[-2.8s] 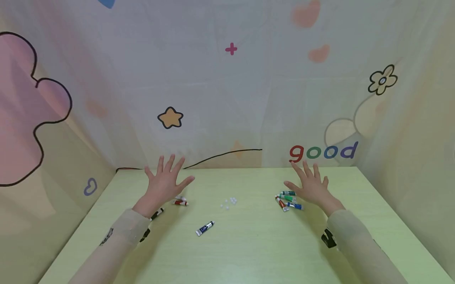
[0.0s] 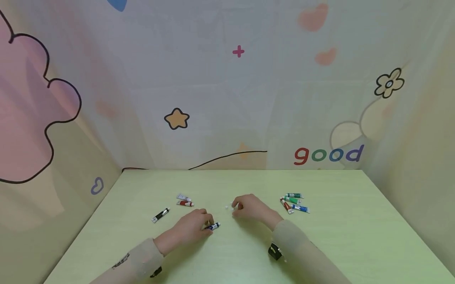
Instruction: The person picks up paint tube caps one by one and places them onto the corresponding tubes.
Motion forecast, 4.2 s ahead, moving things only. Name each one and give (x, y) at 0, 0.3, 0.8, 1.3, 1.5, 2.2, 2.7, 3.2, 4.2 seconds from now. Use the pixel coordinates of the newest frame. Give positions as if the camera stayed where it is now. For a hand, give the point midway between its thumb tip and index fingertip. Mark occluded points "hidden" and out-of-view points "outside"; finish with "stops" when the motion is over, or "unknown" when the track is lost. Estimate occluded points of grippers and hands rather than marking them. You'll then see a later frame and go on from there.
dark blue paint tube: (212, 227) (212, 228) (211, 228) (203, 196) (201, 183) (207, 173) (215, 177) (223, 184) (226, 191)
small white tube cap: hidden hidden hidden hidden (254, 172) (262, 166) (251, 174) (243, 183) (241, 190)
left hand: (216, 223) (216, 224) (215, 224) (209, 195) (207, 183) (213, 172) (221, 177) (228, 182) (232, 188)
right hand: (235, 206) (234, 207) (234, 205) (246, 183) (254, 172) (262, 165) (253, 173) (245, 182) (243, 188)

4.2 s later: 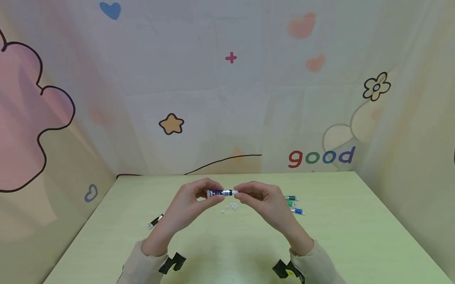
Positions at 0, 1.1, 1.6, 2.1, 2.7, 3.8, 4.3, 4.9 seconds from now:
dark blue paint tube: (220, 193) (219, 198) (224, 201) (223, 200) (224, 201) stops
small white tube cap: (236, 192) (234, 198) (239, 201) (238, 200) (239, 201) (239, 203) (239, 206) (237, 206)
left hand: (226, 191) (226, 195) (230, 197) (229, 197) (230, 198) (230, 201) stops
right hand: (238, 190) (235, 195) (240, 197) (239, 197) (240, 202) (239, 203) (241, 203) (239, 207)

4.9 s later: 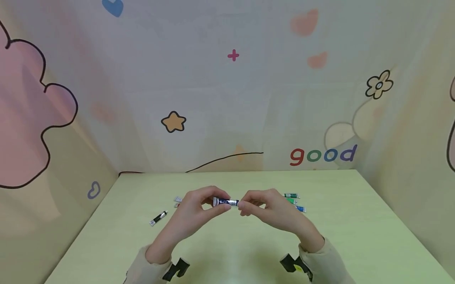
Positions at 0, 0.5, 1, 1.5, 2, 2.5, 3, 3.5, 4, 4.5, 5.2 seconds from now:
dark blue paint tube: (226, 202) (225, 201) (226, 201) (225, 201) (229, 203) (229, 217) (237, 235) (237, 239) stops
small white tube cap: (239, 204) (240, 201) (240, 201) (239, 201) (242, 202) (241, 218) (248, 237) (247, 239) stops
left hand: (233, 200) (232, 198) (231, 199) (232, 199) (235, 201) (233, 216) (235, 230) (233, 233) (234, 233) (229, 223) (217, 207)
right hand: (241, 205) (241, 203) (241, 202) (241, 201) (244, 202) (244, 216) (250, 233) (249, 235) (250, 235) (253, 232) (257, 223)

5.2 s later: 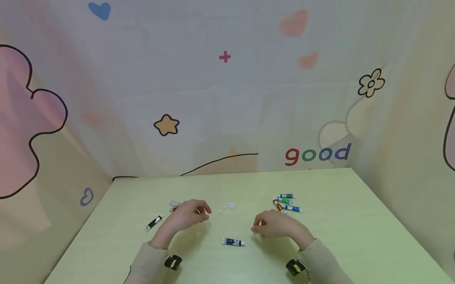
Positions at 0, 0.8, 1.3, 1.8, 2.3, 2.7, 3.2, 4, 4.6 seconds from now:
black paint tube: (154, 223) (154, 223) (154, 223) (154, 221) (157, 224) (158, 229) (158, 230) (161, 232) (183, 209)
left hand: (212, 210) (179, 185) (165, 200) (166, 214) (165, 220) (165, 225) (166, 226) (169, 227) (192, 207)
right hand: (253, 225) (282, 198) (287, 202) (281, 202) (254, 201) (238, 201) (233, 202) (236, 200) (232, 194)

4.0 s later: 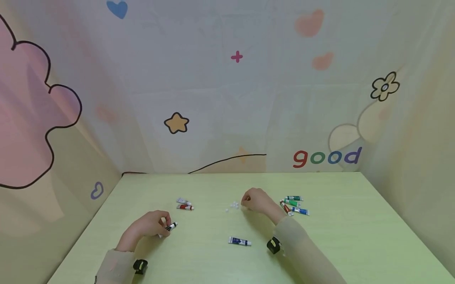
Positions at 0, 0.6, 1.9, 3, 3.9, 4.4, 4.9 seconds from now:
black paint tube: (169, 229) (193, 207) (218, 207) (221, 213) (224, 214) stops
small white tube cap: (242, 205) (238, 198) (232, 206) (236, 213) (240, 212) (243, 211) (245, 214)
left hand: (176, 224) (200, 205) (223, 205) (227, 211) (230, 210) stops
right hand: (243, 200) (240, 194) (235, 200) (237, 207) (241, 208) (243, 207) (244, 211)

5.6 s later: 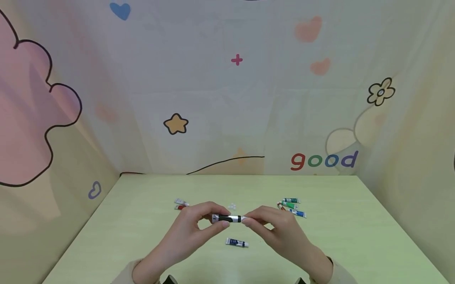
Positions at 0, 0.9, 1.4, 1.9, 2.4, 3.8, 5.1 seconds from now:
black paint tube: (227, 219) (229, 219) (230, 218) (230, 219) (229, 218) (232, 220) (239, 216)

